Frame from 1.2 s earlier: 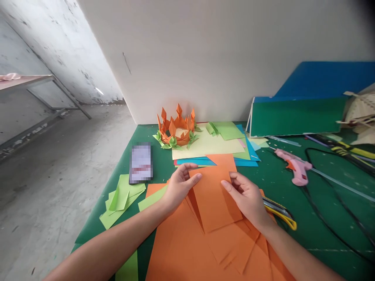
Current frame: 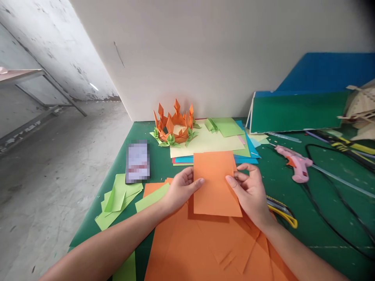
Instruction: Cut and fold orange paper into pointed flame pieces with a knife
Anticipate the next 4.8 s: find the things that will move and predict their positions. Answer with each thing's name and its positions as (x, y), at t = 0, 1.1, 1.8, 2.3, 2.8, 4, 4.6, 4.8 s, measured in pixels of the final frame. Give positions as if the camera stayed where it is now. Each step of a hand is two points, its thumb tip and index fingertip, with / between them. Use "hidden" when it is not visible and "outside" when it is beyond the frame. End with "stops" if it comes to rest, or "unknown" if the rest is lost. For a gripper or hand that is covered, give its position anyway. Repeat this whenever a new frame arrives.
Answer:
small orange paper sheet: (216, 184) (202, 173) (194, 168) (202, 174) (200, 191) (219, 196) stops
left hand: (207, 178)/(205, 172) (213, 193)/(218, 179) (203, 176)/(206, 175) (190, 165)/(186, 154) (202, 176)/(200, 164) (215, 189)/(209, 181) (213, 188)/(210, 187) (212, 188)/(211, 187)
right hand: (230, 176)/(238, 171) (215, 189)/(209, 182) (216, 186)/(219, 191) (225, 177)/(227, 171) (220, 185)/(218, 173) (215, 186)/(209, 182) stops

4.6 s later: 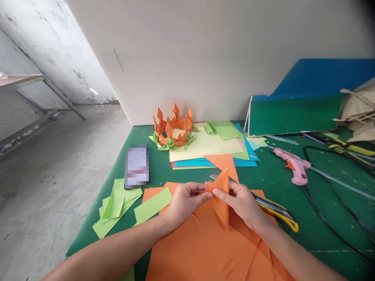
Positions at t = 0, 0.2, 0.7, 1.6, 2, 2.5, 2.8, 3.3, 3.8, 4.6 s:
small orange paper sheet: (219, 201) (219, 201) (219, 202) (220, 205) (219, 206) (219, 209) (219, 211) (221, 214) (221, 216) (221, 217)
left hand: (214, 193)/(211, 192) (212, 192)/(211, 191) (212, 192)/(211, 193) (209, 195)/(209, 194) (209, 195)/(216, 198) (206, 199)/(219, 199) (211, 201)/(220, 202) (211, 203)/(222, 198) (210, 208)/(226, 198) (208, 207)/(226, 198)
right hand: (214, 190)/(210, 186) (214, 189)/(209, 186) (220, 184)/(214, 184) (219, 183)/(220, 190) (221, 183)/(224, 191) (219, 183)/(222, 193) (218, 184)/(223, 196) (220, 181)/(221, 192) (221, 183)/(219, 191) (222, 182)/(220, 187)

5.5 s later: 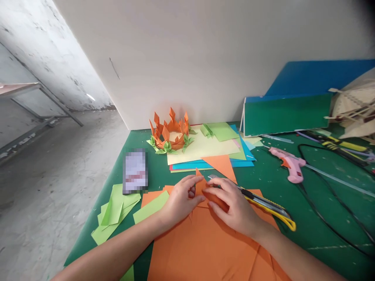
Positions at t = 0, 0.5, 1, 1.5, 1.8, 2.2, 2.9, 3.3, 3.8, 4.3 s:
small orange paper sheet: (207, 198) (202, 207) (202, 209) (202, 210) (202, 210) (203, 211) (209, 213) (211, 213) (210, 213) (211, 208)
left hand: (200, 197)/(204, 179) (194, 190)/(204, 186) (201, 220)/(205, 184) (201, 222)/(205, 182) (202, 221)/(205, 186) (203, 207)/(203, 186) (202, 208)/(203, 187) (201, 207)/(213, 193) (197, 191)/(206, 181) (202, 184)/(202, 189)
right hand: (212, 200)/(204, 193) (209, 205)/(202, 203) (207, 212)/(202, 204) (208, 211)/(201, 205) (208, 210)/(201, 204) (209, 215)/(203, 205) (232, 219)/(235, 231) (230, 216)/(238, 230) (229, 213)/(239, 227) (226, 201)/(224, 195)

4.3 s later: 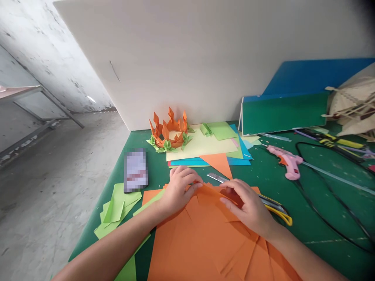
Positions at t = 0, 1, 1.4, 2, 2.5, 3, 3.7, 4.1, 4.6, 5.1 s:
small orange paper sheet: (209, 205) (219, 203) (207, 209) (206, 205) stops
left hand: (200, 182)/(201, 187) (197, 181)/(201, 184) (193, 187)/(205, 190) (202, 196)/(205, 201) (201, 188)/(205, 196) (201, 203)/(207, 201) (200, 201)/(206, 202) (198, 199)/(206, 203) (198, 198)/(209, 201) (199, 202)/(212, 202)
right hand: (223, 197)/(221, 192) (230, 198)/(227, 197) (230, 208)/(215, 211) (220, 212)/(216, 215) (210, 198)/(216, 202) (209, 195)/(213, 196) (227, 209)/(212, 206) stops

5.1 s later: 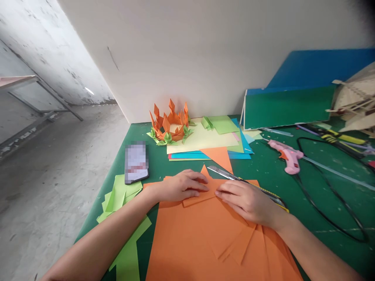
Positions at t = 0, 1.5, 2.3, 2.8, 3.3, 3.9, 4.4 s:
left hand: (199, 192)/(211, 193) (198, 191)/(210, 195) (198, 191)/(209, 197) (197, 189)/(209, 197) (196, 188)/(208, 196) (203, 204)/(207, 189) (203, 204)/(205, 192)
right hand: (226, 198)/(214, 196) (196, 219)/(186, 210) (202, 217)/(191, 205) (202, 217)/(191, 206) (214, 207)/(207, 207) (244, 186)/(237, 178) (242, 189)/(227, 180)

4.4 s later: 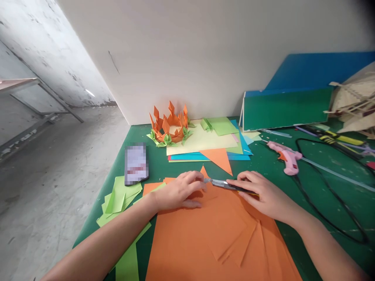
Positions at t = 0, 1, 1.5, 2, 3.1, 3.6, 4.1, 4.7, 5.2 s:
yellow and black utility knife: (244, 189) (245, 196) (242, 196) (236, 197) (236, 198) (232, 201) (227, 203) (238, 203) (240, 204)
left hand: (202, 205)/(205, 193) (203, 189)/(209, 192) (203, 190)/(207, 192) (202, 190)/(208, 192) (200, 189)/(207, 193) (201, 189)/(208, 194) (201, 190)/(208, 194) (201, 193)/(208, 191) (200, 198)/(213, 191)
right hand: (242, 190)/(226, 181) (238, 195)/(224, 192) (232, 198)/(218, 194) (231, 199)/(218, 199) (226, 201)/(215, 199) (223, 204)/(213, 203) (221, 206)/(209, 205) (237, 204)/(225, 199) (211, 184)/(196, 170)

